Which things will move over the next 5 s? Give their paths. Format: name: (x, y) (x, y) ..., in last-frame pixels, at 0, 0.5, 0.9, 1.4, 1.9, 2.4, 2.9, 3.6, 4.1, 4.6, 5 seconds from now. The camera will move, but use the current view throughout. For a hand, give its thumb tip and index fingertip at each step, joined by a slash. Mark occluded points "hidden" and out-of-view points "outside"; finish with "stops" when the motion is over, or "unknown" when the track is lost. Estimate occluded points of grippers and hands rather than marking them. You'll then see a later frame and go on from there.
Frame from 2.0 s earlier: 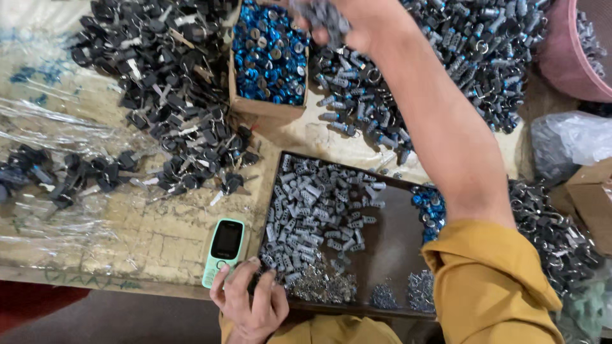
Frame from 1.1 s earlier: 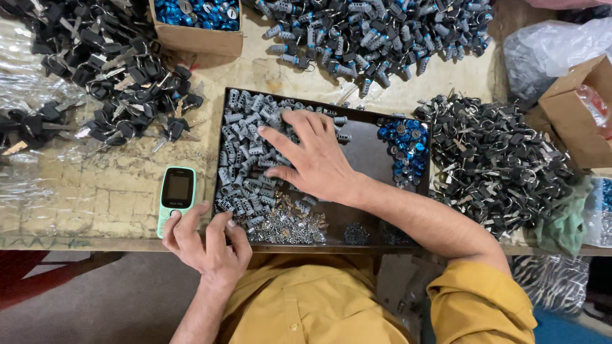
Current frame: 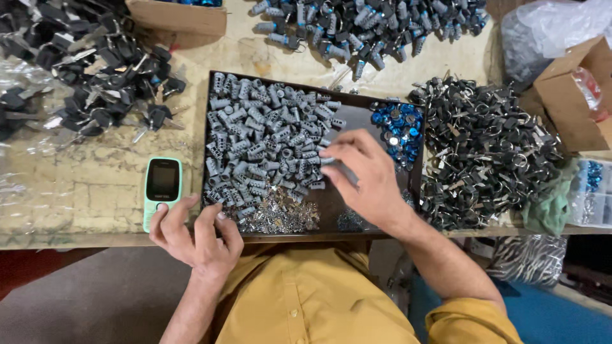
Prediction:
tiny metal plate: hidden hidden hidden hidden hidden (304, 219) (331, 250) (333, 244) (335, 238) (337, 233) (339, 229)
left hand: (214, 213)/(214, 207) (216, 217)/(217, 214) (219, 220)/(220, 214) (217, 217)/(217, 214) (250, 229)/(248, 225) (299, 230)/(292, 217) (323, 251)/(324, 251) (327, 243)/(325, 242) (308, 230)/(303, 233) (321, 231)/(317, 231) (335, 230)/(333, 233)
right hand: (324, 169)/(325, 153) (307, 191)/(307, 181) (294, 185)/(292, 175) (281, 211)/(272, 190) (303, 217)/(295, 210) (314, 220)/(313, 212) (333, 247)/(339, 242) (332, 250)/(346, 225) (355, 215)/(336, 204) (346, 215)/(347, 212) (350, 229)/(345, 226)

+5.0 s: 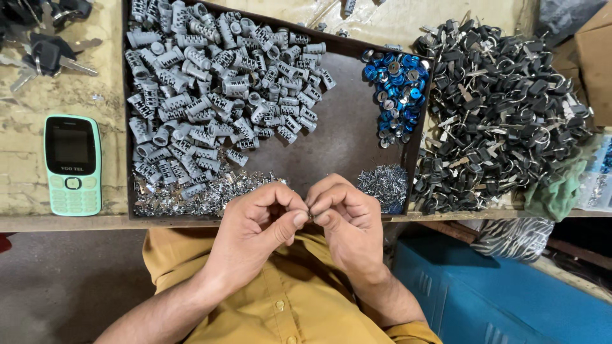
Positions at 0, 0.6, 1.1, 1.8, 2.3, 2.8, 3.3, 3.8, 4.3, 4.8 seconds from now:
tiny metal plate: (309, 214) (307, 217) (303, 220) (285, 208) (277, 206) (299, 202) (299, 206) (316, 217) (329, 212) (328, 214)
left hand: (303, 216)/(301, 218) (301, 219)/(300, 220) (297, 224)/(292, 224) (282, 213)/(278, 213) (274, 210)/(270, 211) (295, 205)/(290, 208) (293, 208)/(291, 209) (313, 216)/(310, 218) (320, 209)/(322, 213) (322, 212)/(320, 213)
right hand: (321, 215)/(317, 211) (320, 219)/(316, 213) (311, 223)/(312, 214) (328, 192)/(330, 182) (321, 182)/(322, 175) (400, 240)/(404, 225) (400, 194)/(402, 187) (402, 205)/(397, 206) (330, 217)/(343, 212) (326, 220)/(340, 218)

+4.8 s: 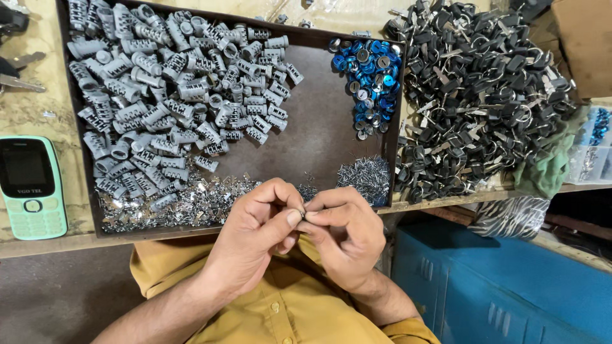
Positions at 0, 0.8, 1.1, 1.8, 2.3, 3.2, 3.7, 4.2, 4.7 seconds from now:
grey lock cylinder: hidden hidden (293, 126) (304, 208) (293, 221) (280, 213) stops
tiny metal plate: (303, 213) (267, 201) (258, 199) (291, 218) hidden hidden hidden hidden hidden
left hand: (298, 212)/(296, 213) (263, 201)/(261, 203) (257, 202)/(254, 205) (285, 220)/(280, 224) (281, 225)/(268, 224) (275, 221)/(273, 215) (253, 204)/(254, 196) (258, 204)/(259, 196) (280, 220)/(272, 214)
right hand: (303, 220)/(315, 216) (295, 137)/(299, 123) (292, 134)/(290, 116) (305, 208)/(300, 195) (303, 213)/(286, 202) (268, 232)/(284, 203) (358, 88)/(365, 80) (350, 87)/(347, 76) (290, 215)/(293, 185)

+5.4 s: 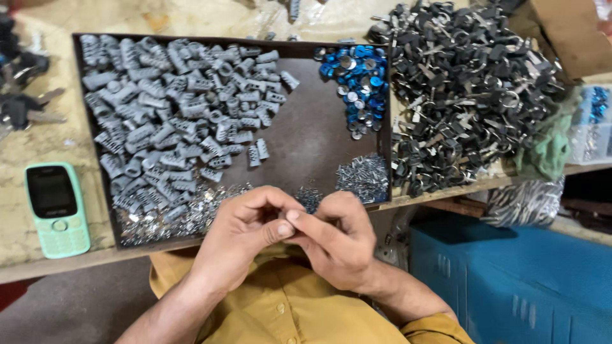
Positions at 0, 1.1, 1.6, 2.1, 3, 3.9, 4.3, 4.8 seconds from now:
grey lock cylinder: hidden (285, 204) (286, 164) (287, 125) stops
blue lock cap: hidden (289, 202) (296, 220) (296, 122) stops
black-headed keys on a ring: hidden (333, 204) (308, 221) (306, 119) stops
tiny metal plate: hidden hidden hidden hidden hidden (293, 251) (297, 245) (267, 220)
left hand: (291, 223)/(295, 203) (291, 205)/(288, 192) (288, 225)/(293, 207) (212, 196)/(201, 192) (214, 203)/(207, 198) (290, 256)/(287, 252) (291, 245)/(287, 242) (262, 223)/(254, 222)
right hand: (281, 231)/(291, 209) (346, 206)/(354, 187) (303, 217)/(309, 207) (299, 126)/(295, 115) (276, 184)/(272, 177) (293, 255)/(297, 247) (295, 255)/(304, 231) (311, 191)/(303, 176)

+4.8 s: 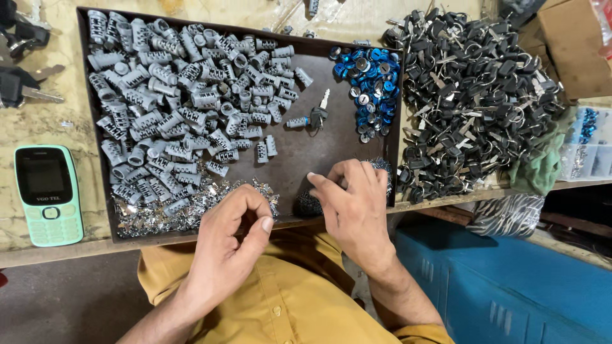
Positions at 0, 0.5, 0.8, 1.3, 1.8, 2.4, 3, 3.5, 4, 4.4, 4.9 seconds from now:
grey lock cylinder: (271, 145) (271, 145) (271, 145) (271, 145) (271, 145) (271, 145) (271, 145) (271, 145) (271, 145) (271, 145) (289, 199)
tiny metal plate: (273, 220) (294, 217) (306, 218) (308, 221) (299, 207) (302, 217) (323, 219) (319, 223) (318, 224) (275, 209) (279, 211)
left hand: (267, 222)/(260, 221) (289, 220)/(284, 221) (298, 218)/(295, 220) (301, 224)/(294, 223) (294, 211)/(291, 214) (297, 220)/(295, 221) (314, 216)/(314, 220) (311, 219)/(311, 225) (313, 226)/(311, 228) (272, 209)/(270, 212) (273, 209)/(270, 214)
right hand: (317, 192)/(311, 176) (309, 211)/(310, 207) (316, 219)/(314, 214) (313, 223)/(314, 217) (369, 191)/(372, 180) (397, 179)/(391, 189) (324, 223)/(335, 218) (320, 227)/(330, 221) (317, 229)/(329, 222) (302, 163)/(304, 146) (291, 211)/(294, 199)

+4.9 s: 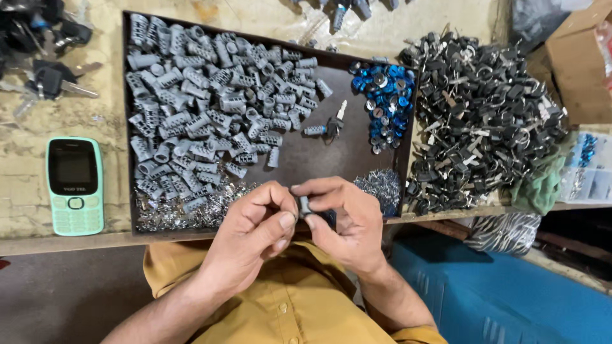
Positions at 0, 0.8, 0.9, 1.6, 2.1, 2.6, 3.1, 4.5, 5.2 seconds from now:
grey lock cylinder: (304, 205) (314, 224) (314, 225) (311, 220) hidden hidden hidden (307, 227) (283, 210)
blue lock cap: hidden hidden hidden hidden hidden (400, 153) (386, 188) (312, 227) (288, 207)
left hand: (289, 214)/(285, 218) (304, 225)/(295, 228) (304, 226)/(295, 228) (300, 219)/(299, 212) (286, 215)/(288, 212) (292, 217)/(293, 209) (304, 227)/(306, 220) (308, 227)/(301, 220) (284, 210)/(291, 204)
right hand: (307, 216)/(311, 205) (319, 223)/(319, 212) (320, 222)/(320, 212) (316, 223)/(321, 210) (374, 166)/(379, 159) (399, 157)/(400, 148) (394, 197)/(389, 178) (318, 237)/(317, 219) (349, 139)/(346, 107)

